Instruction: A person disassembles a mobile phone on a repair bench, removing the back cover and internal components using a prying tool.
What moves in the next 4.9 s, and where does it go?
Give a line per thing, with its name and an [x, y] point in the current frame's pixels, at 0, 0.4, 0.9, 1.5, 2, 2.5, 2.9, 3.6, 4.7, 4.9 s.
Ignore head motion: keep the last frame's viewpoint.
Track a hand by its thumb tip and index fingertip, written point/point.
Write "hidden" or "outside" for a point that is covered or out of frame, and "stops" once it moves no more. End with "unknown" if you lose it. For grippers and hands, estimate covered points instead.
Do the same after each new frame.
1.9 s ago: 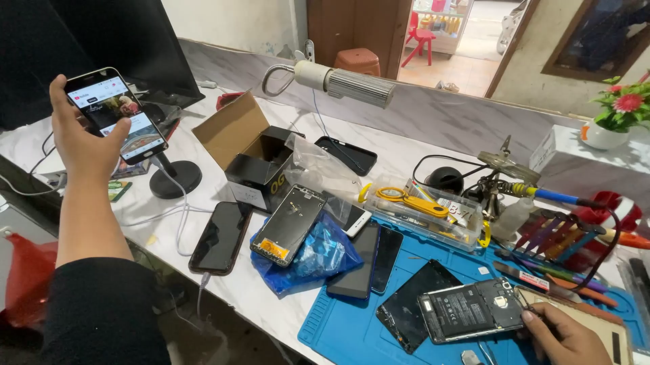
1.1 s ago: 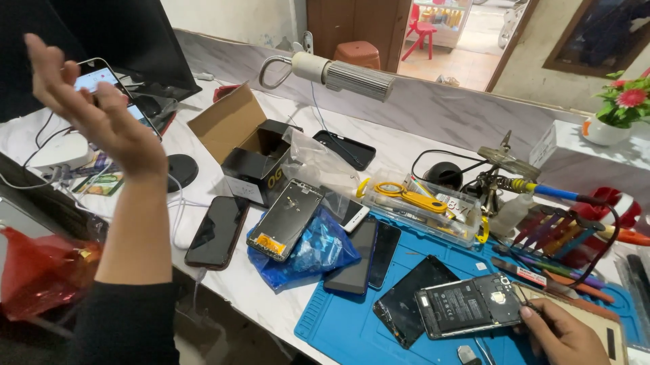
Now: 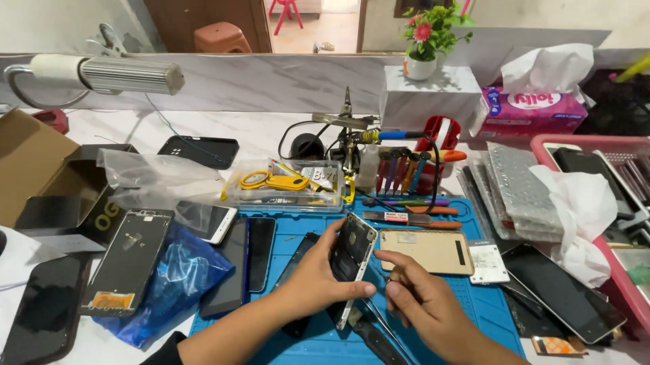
opened smartphone with exposed battery: [350, 264] [363, 263] [362, 274] [351, 269] [355, 271] [364, 274] [362, 272] [363, 272] [359, 267] [360, 267]
black precision screwdriver: [398, 284] [409, 276] [410, 273] [405, 284] [393, 280] [391, 289] [399, 290] stops
left hand: [372, 288]/[352, 218] [385, 299]/[354, 212] [379, 282]/[366, 227] [362, 263]/[370, 244] [364, 278]/[377, 239] [367, 299]/[383, 234] [368, 295]/[379, 233] [368, 294]/[379, 233] [362, 288]/[376, 234] [363, 286]/[376, 233]
right hand: [391, 282]/[375, 253] [399, 276]/[386, 260] [405, 278]/[391, 252] [389, 285]/[381, 266] [393, 288]/[380, 268] [394, 281]/[386, 308] [384, 293]/[394, 281] [391, 289]/[393, 271] [384, 299]/[392, 268] [390, 291]/[388, 281]

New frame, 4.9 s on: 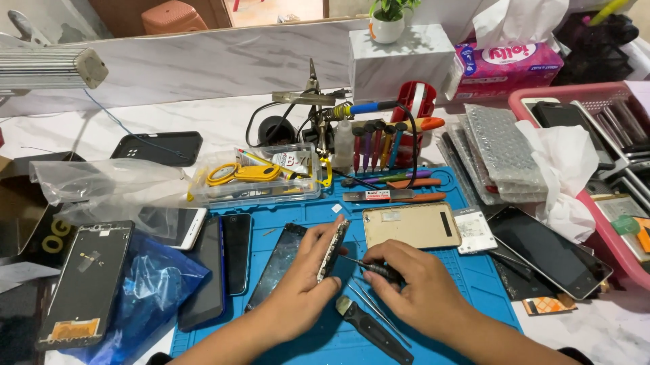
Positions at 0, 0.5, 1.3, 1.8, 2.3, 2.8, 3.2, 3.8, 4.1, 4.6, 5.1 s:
opened smartphone with exposed battery: [331, 255] [326, 258] [321, 265] [323, 266] [326, 271] [328, 271] [327, 271] [330, 267] stops
black precision screwdriver: [379, 270] [379, 255] [381, 265] [380, 279] [372, 290] [373, 291] [374, 291] [362, 287] [361, 282] [368, 283] [381, 287]
left hand: [337, 275]/[344, 216] [338, 277]/[338, 212] [328, 275]/[353, 235] [334, 282]/[343, 225] [337, 290]/[346, 222] [337, 291]/[348, 223] [337, 289]/[347, 221] [337, 286]/[341, 222] stops
right hand: [367, 274]/[364, 264] [377, 262]/[365, 242] [374, 270]/[367, 253] [371, 282]/[362, 265] [365, 292]/[355, 277] [366, 292]/[354, 277] [365, 291]/[353, 274] [364, 281]/[365, 308] [361, 291]/[364, 279] [376, 280]/[364, 279] [366, 293]/[374, 249]

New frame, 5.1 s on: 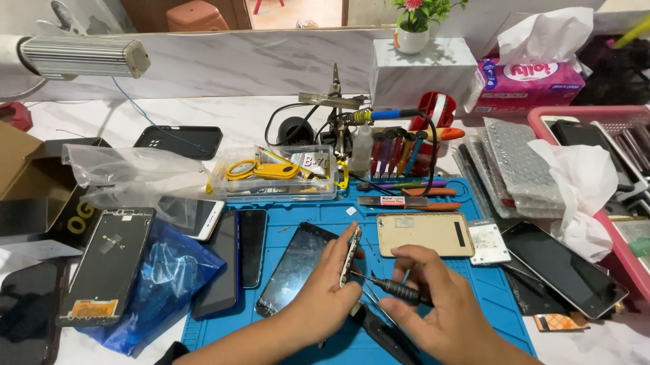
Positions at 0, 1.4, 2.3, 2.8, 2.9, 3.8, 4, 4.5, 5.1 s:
opened smartphone with exposed battery: [348, 264] [345, 286] [349, 287] [356, 261] [360, 260] [357, 258] [348, 253] [358, 257] [361, 257]
black precision screwdriver: [398, 290] [407, 265] [420, 265] [402, 280] [403, 278] [402, 280] [404, 280] [413, 283] [414, 279]
left hand: [355, 282]/[357, 220] [350, 286]/[369, 242] [321, 239]/[395, 268] [349, 261]/[373, 227] [350, 262]/[375, 227] [361, 272]/[376, 229] [358, 264]/[369, 224] stops
right hand: [384, 295]/[392, 252] [400, 268]/[396, 252] [417, 270]/[406, 246] [406, 288]/[398, 264] [407, 286]/[400, 261] [411, 274]/[383, 289] [395, 284]/[399, 269] [396, 283]/[402, 269] [391, 293]/[415, 251]

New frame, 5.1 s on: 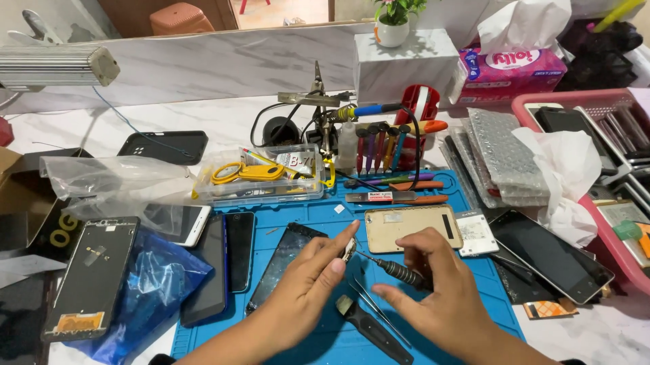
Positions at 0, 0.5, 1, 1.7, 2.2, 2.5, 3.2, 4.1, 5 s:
opened smartphone with exposed battery: [345, 254] [343, 254] [338, 249] [403, 285] [370, 268] [317, 263] [302, 264] [310, 274] [317, 279]
black precision screwdriver: [400, 273] [402, 271] [403, 268] [473, 285] [450, 255] [381, 285] [378, 285] [388, 273] [378, 273]
left hand: [338, 258]/[354, 219] [335, 258]/[350, 220] [328, 255]/[345, 218] [413, 239]/[437, 262] [359, 218]/[405, 230] [277, 216]/[356, 226] [251, 222]/[342, 229] [269, 242]/[346, 234] [271, 240]/[353, 248]
right hand: [377, 288]/[399, 245] [390, 277]/[407, 229] [391, 271]/[390, 254] [453, 283]/[453, 264] [443, 260]/[441, 235] [380, 294]/[361, 265] [373, 291]/[358, 267] [383, 276]/[370, 256] [371, 286]/[364, 263]

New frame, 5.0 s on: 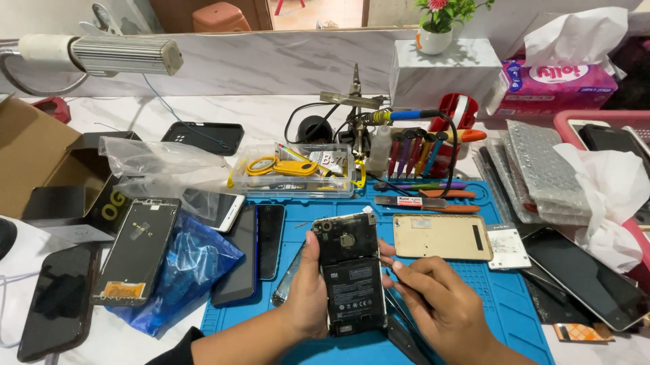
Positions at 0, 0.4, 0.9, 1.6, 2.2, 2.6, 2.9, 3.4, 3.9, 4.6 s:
opened smartphone with exposed battery: [350, 274] [351, 278] [350, 274] [353, 279] [355, 281] [356, 285] [354, 287] [354, 283] [361, 288] [361, 284]
black precision screwdriver: [408, 276] [398, 277] [419, 276] [400, 276] [401, 280] [409, 286] [404, 286] [416, 291] [421, 291] [420, 272]
left hand: [309, 232]/[387, 247] [308, 232]/[385, 254] [311, 235]/[387, 243] [309, 234]/[388, 257] [314, 238]/[394, 253] [315, 237]/[388, 236] [314, 237]/[388, 250] [311, 238]/[393, 248] [320, 242]/[397, 260] [325, 243]/[388, 249]
right hand: [400, 288]/[396, 264] [397, 291]/[395, 269] [412, 279]/[397, 259] [397, 290]/[394, 269] [399, 291]/[389, 261] [404, 295]/[402, 261] [402, 296]/[393, 263] [402, 289]/[398, 263] [406, 290]/[399, 263] [409, 274]/[401, 248]

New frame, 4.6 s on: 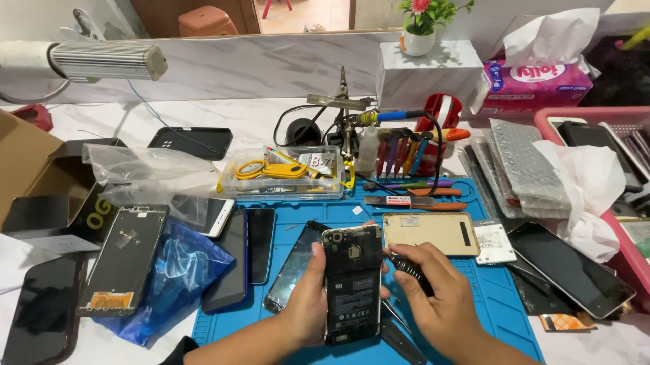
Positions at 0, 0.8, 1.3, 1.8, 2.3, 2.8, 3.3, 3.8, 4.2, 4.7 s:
opened smartphone with exposed battery: [352, 284] [353, 287] [373, 277] [338, 284] [347, 275] [341, 270] [346, 272] [362, 282] [380, 277] [383, 277]
black precision screwdriver: [410, 270] [418, 267] [427, 254] [404, 242] [452, 216] [407, 258] [410, 270] stops
black plastic motherboard cover: hidden [360, 255] [443, 284] [458, 326] [428, 313] [428, 313] [428, 313] hidden hidden hidden
left hand: [316, 244]/[379, 248] [323, 239]/[385, 246] [363, 269]/[397, 248] [315, 231]/[363, 245] [323, 230]/[370, 244] [310, 224]/[362, 234] [311, 228]/[371, 237] [335, 265]/[384, 246] [357, 285]/[400, 261] [362, 287]/[403, 263]
right hand: [400, 272]/[392, 246] [409, 271]/[398, 251] [420, 272]/[420, 245] [408, 244]/[401, 223] [440, 216]/[436, 197] [404, 270]/[395, 248] [401, 267]/[396, 236] [374, 308]/[365, 280] [379, 301]/[378, 294] [380, 301]/[386, 300]

